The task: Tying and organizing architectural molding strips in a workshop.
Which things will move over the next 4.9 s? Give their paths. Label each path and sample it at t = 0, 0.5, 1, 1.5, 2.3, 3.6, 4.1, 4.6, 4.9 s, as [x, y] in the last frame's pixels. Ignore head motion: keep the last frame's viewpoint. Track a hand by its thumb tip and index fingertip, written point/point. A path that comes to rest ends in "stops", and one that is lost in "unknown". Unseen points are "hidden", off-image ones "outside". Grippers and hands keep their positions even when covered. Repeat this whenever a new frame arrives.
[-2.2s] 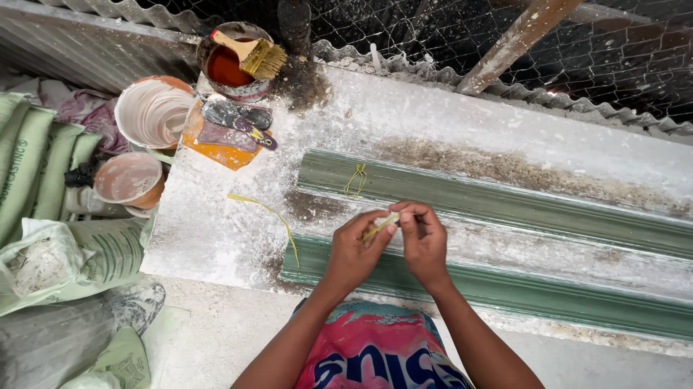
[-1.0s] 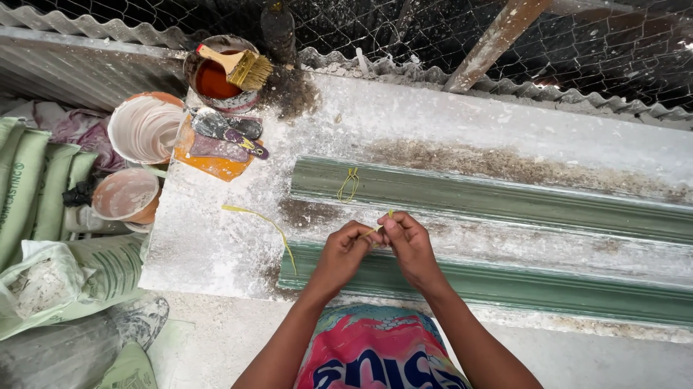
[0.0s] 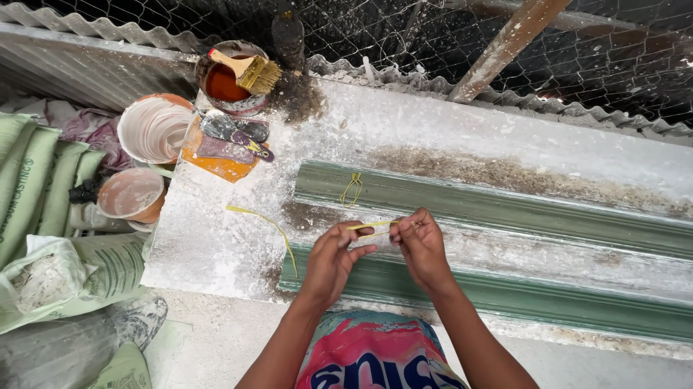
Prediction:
yellow plastic string: [374, 228] [378, 233] [374, 225] [384, 230] [368, 237] [365, 241] [335, 185] stops
left hand: [345, 232]/[354, 238] [373, 246]/[368, 249] [342, 231]/[355, 237] [381, 242]/[372, 242] [344, 237]/[351, 245] [360, 242]/[364, 242] [320, 216]/[316, 211] [295, 245]/[293, 245] [293, 246]/[296, 237]
right hand: [400, 225]/[405, 225] [397, 223]/[400, 223] [402, 222]/[405, 221] [401, 226]/[404, 226] [388, 229]/[390, 230] [407, 232]/[405, 230] [399, 243]/[392, 238] [389, 246]/[382, 241] [384, 249]/[378, 244]

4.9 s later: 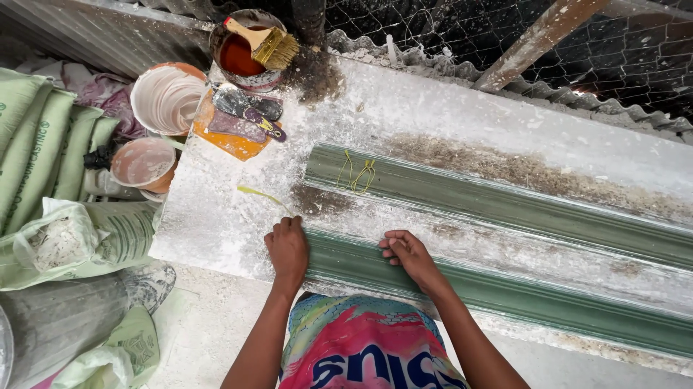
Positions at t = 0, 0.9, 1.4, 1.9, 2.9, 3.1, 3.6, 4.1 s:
yellow plastic string: [276, 202] [458, 267] [493, 262] [520, 277] [511, 281] [527, 262] [545, 266] [523, 265]
left hand: [300, 231]/[303, 222] [413, 294]/[437, 290] [462, 260]/[468, 280] [480, 263]/[480, 289] [458, 261]/[461, 265] [460, 251]/[461, 252] [472, 267]/[472, 268] [487, 291]/[493, 284]
right hand: [391, 240]/[385, 234] [458, 215]/[448, 215] [466, 238]/[448, 237] [483, 243]/[462, 236] [475, 269]/[464, 261] [505, 248]/[498, 230] [480, 252]/[458, 247] [464, 269]/[458, 283]

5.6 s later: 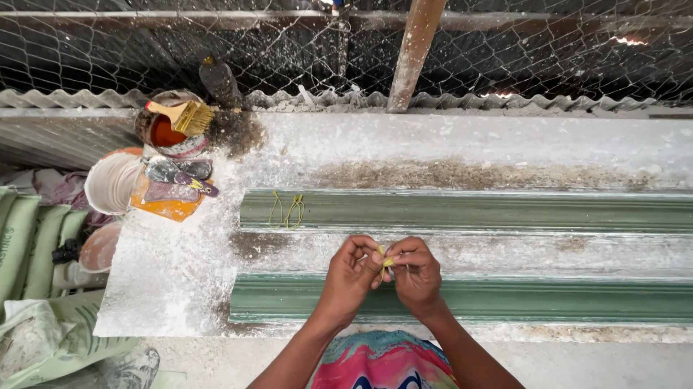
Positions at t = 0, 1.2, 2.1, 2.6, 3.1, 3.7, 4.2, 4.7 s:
yellow plastic string: [386, 260] [372, 243] [366, 265] [379, 251] [375, 262] [366, 242] [358, 251] [379, 252]
left hand: [381, 255]/[377, 251] [368, 247]/[370, 249] [378, 259]/[381, 254] [368, 259]/[376, 257] [350, 256]/[348, 276] [336, 253]/[353, 255] [341, 239]/[350, 235] [376, 273]/[375, 276]
right hand: [388, 259]/[400, 259] [372, 255]/[370, 241] [384, 254]/[385, 248] [372, 261]/[372, 240] [401, 255]/[399, 262] [383, 239]/[378, 238] [377, 259]/[383, 261] [396, 236]/[399, 236]

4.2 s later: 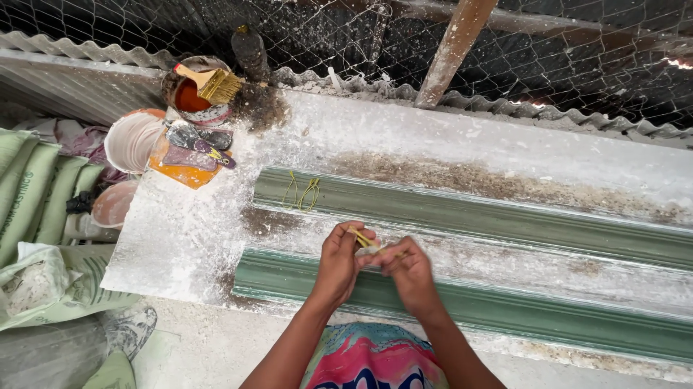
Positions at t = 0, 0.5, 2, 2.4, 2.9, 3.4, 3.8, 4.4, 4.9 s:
yellow plastic string: [368, 243] [390, 247] [355, 241] [323, 192] [316, 194] hidden hidden hidden hidden
knotted yellow string loop: [310, 193] [310, 193] [310, 193] [310, 193] [309, 185] [357, 218] [359, 255] [422, 273] [617, 262]
left hand: [353, 229]/[362, 226] [385, 268]/[383, 270] [353, 246]/[354, 241] [316, 202]/[313, 203] [307, 198]/[297, 199] [337, 222]/[337, 221] [356, 246]/[364, 241] [408, 240]/[414, 222] [524, 234]/[522, 221]
right hand: [387, 254]/[392, 256] [409, 234]/[412, 234] [385, 244]/[387, 243] [386, 249]/[387, 241] [382, 271]/[378, 263] [379, 252]/[374, 242] [364, 259]/[365, 226] [413, 264]/[410, 266] [516, 260]/[507, 261]

